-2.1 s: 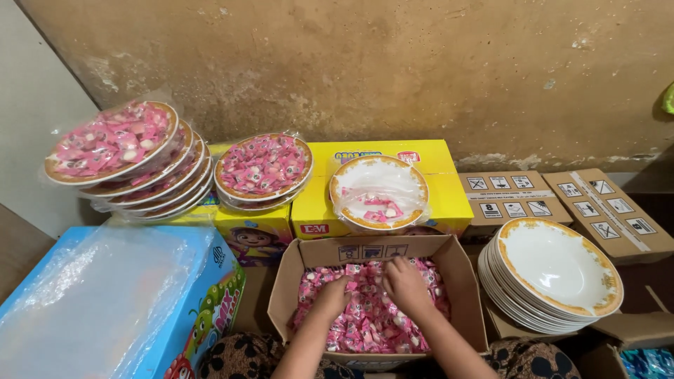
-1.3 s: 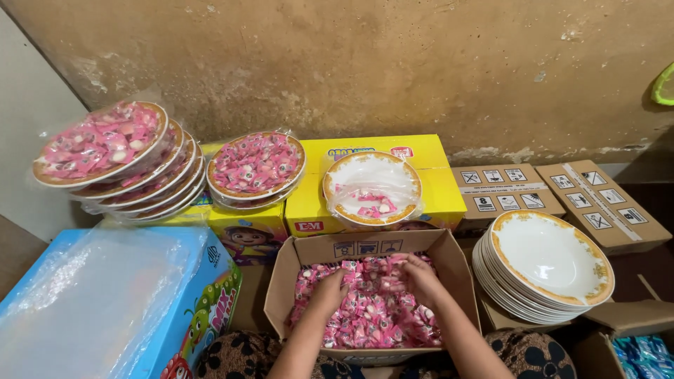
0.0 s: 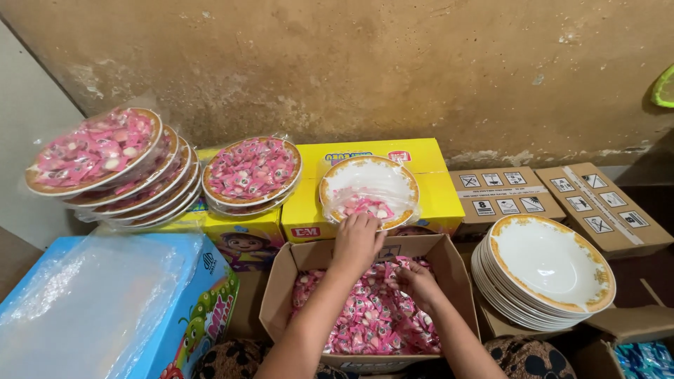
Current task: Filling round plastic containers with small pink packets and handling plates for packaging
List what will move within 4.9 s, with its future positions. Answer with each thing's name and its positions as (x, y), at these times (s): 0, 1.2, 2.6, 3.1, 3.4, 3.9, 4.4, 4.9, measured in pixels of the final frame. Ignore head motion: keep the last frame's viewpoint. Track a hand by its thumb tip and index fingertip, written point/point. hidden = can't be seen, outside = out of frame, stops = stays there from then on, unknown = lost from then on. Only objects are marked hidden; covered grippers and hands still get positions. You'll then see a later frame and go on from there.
handful of pink packets: (361, 210) (352, 187) (352, 187) hidden hidden hidden hidden hidden
handful of pink packets: (398, 270) (395, 272) (377, 216) (363, 206) (359, 201) (359, 201) (359, 201) hidden
left hand: (386, 233)/(380, 225) (348, 313)/(357, 304) (346, 306)/(354, 308) (346, 310)/(355, 297) (338, 321)/(350, 295) (341, 317)/(353, 311) (337, 316)/(357, 310) (382, 261)/(393, 252)
right hand: (398, 269)/(396, 267) (396, 267)/(399, 263) (385, 232)/(375, 210) (354, 216)/(360, 200) (377, 276)/(378, 266) (396, 334)/(381, 331) (401, 336)/(394, 334) (397, 315)/(395, 313)

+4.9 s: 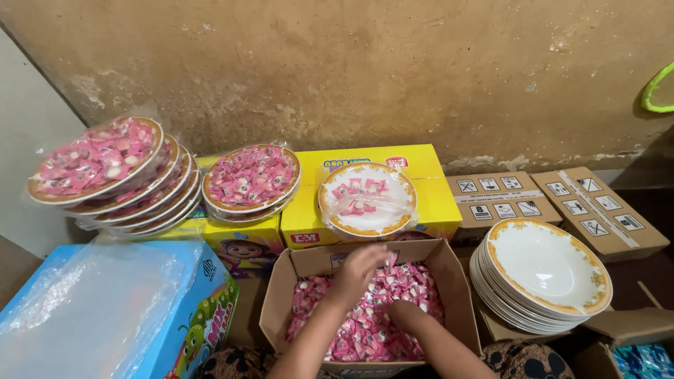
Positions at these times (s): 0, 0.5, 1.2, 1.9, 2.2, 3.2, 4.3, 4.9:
small pink packets: (390, 259) (364, 218) (364, 218) (364, 218) (364, 218) hidden hidden hidden
left hand: (380, 265)/(391, 256) (380, 280)/(392, 268) (341, 337)/(347, 325) (343, 317)/(354, 302) (348, 320)/(354, 304) (349, 324)/(358, 305) (343, 328)/(350, 301) (378, 296)/(383, 285)
right hand: (396, 321)/(394, 318) (390, 333)/(393, 329) (413, 353)/(378, 316) (401, 326)/(389, 326) (396, 323)/(385, 321) (378, 230)/(373, 216) (396, 332)/(385, 311) (406, 333)/(396, 325)

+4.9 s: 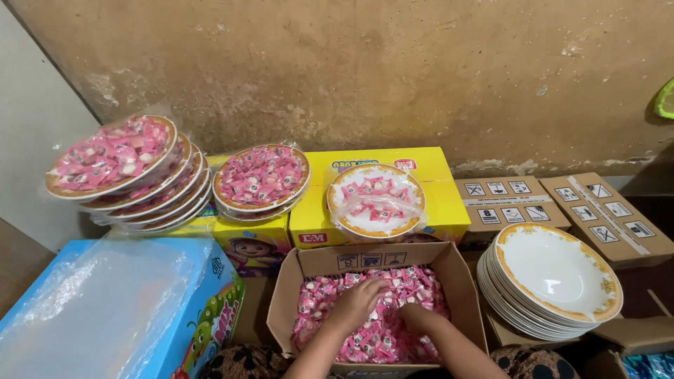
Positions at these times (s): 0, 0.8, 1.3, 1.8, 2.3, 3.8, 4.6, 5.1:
small pink packets: hidden hidden hidden (375, 279) (375, 221) hidden hidden hidden
left hand: (384, 296)/(389, 286) (362, 320)/(364, 296) (346, 327)/(350, 316) (354, 311)/(352, 302) (347, 319)/(355, 313) (343, 325)/(354, 318) (398, 239)/(403, 232) (367, 330)/(369, 305)
right hand: (411, 334)/(401, 326) (408, 325)/(393, 311) (411, 323)/(388, 309) (375, 288)/(374, 276) (374, 236)/(372, 213) (416, 333)/(395, 322) (413, 340)/(395, 325) (414, 349)/(390, 320)

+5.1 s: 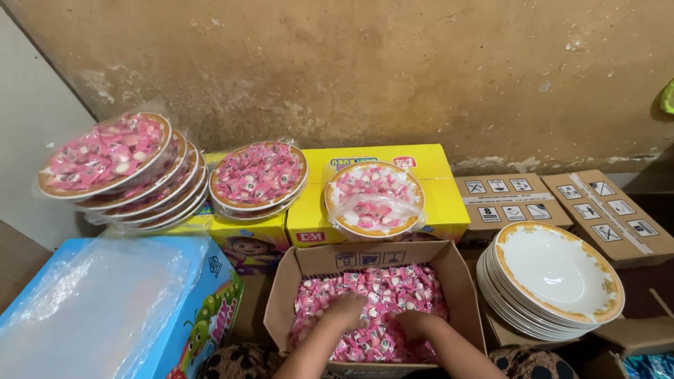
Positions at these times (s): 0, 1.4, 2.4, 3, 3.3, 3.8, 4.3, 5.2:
small pink packets: hidden (388, 254) (371, 218) hidden hidden hidden hidden hidden
small pink packets: hidden hidden hidden hidden (356, 305) (387, 242) (370, 216) (370, 216)
left hand: (366, 328)/(369, 303) (356, 300)/(366, 298) (355, 311)/(365, 310) (358, 309)/(363, 304) (361, 307)/(367, 307) (375, 248)/(382, 237) (371, 269)/(383, 256) (347, 298)/(348, 290)
right hand: (414, 347)/(389, 318) (391, 261)/(388, 255) (362, 232)/(363, 223) (391, 345)/(384, 330) (401, 339)/(390, 330) (399, 325)/(391, 327) (398, 329)/(387, 328) (399, 317)/(383, 315)

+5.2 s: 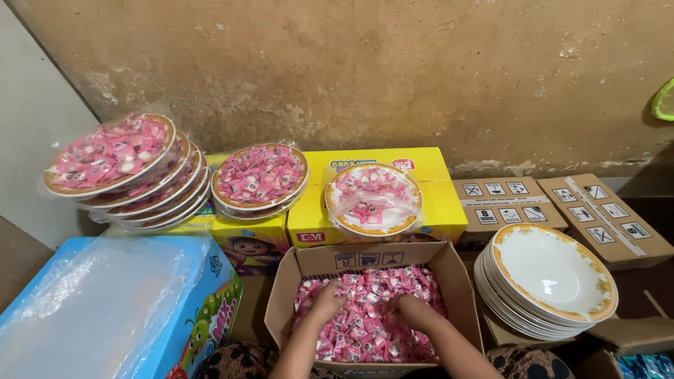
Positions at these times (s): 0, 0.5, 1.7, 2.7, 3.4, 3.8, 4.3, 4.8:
small pink packets: hidden (380, 261) (369, 208) hidden hidden hidden hidden hidden
small pink packets: hidden hidden (352, 293) (351, 292) (367, 214) (364, 216) hidden hidden
left hand: (348, 297)/(349, 290) (352, 305)/(350, 295) (359, 297)/(357, 287) (355, 299)/(359, 287) (377, 224)/(376, 215) (371, 291)/(375, 280) (347, 349)/(354, 335) (351, 309)/(357, 303)
right hand: (399, 316)/(383, 315) (386, 273)/(378, 257) (348, 229)/(356, 219) (407, 347)/(390, 325) (411, 352)/(405, 340) (415, 347)/(404, 338) (401, 335)/(393, 327) (395, 301)/(383, 296)

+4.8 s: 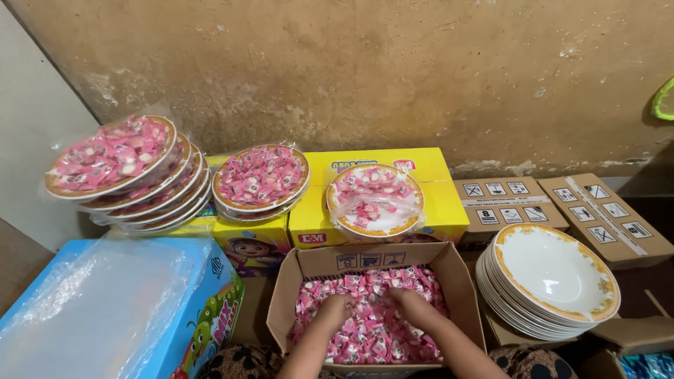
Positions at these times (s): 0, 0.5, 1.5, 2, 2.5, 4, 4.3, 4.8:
left hand: (353, 311)/(358, 305) (355, 318)/(362, 315) (356, 317)/(364, 308) (370, 300)/(376, 304) (369, 230)/(374, 204) (363, 306)/(362, 304) stops
right hand: (396, 303)/(384, 299) (375, 232)/(370, 220) (387, 298)/(388, 290) (402, 351)/(395, 350) (403, 350)/(393, 345) (393, 277)/(383, 284) (383, 215)/(381, 218) (362, 237)/(373, 221)

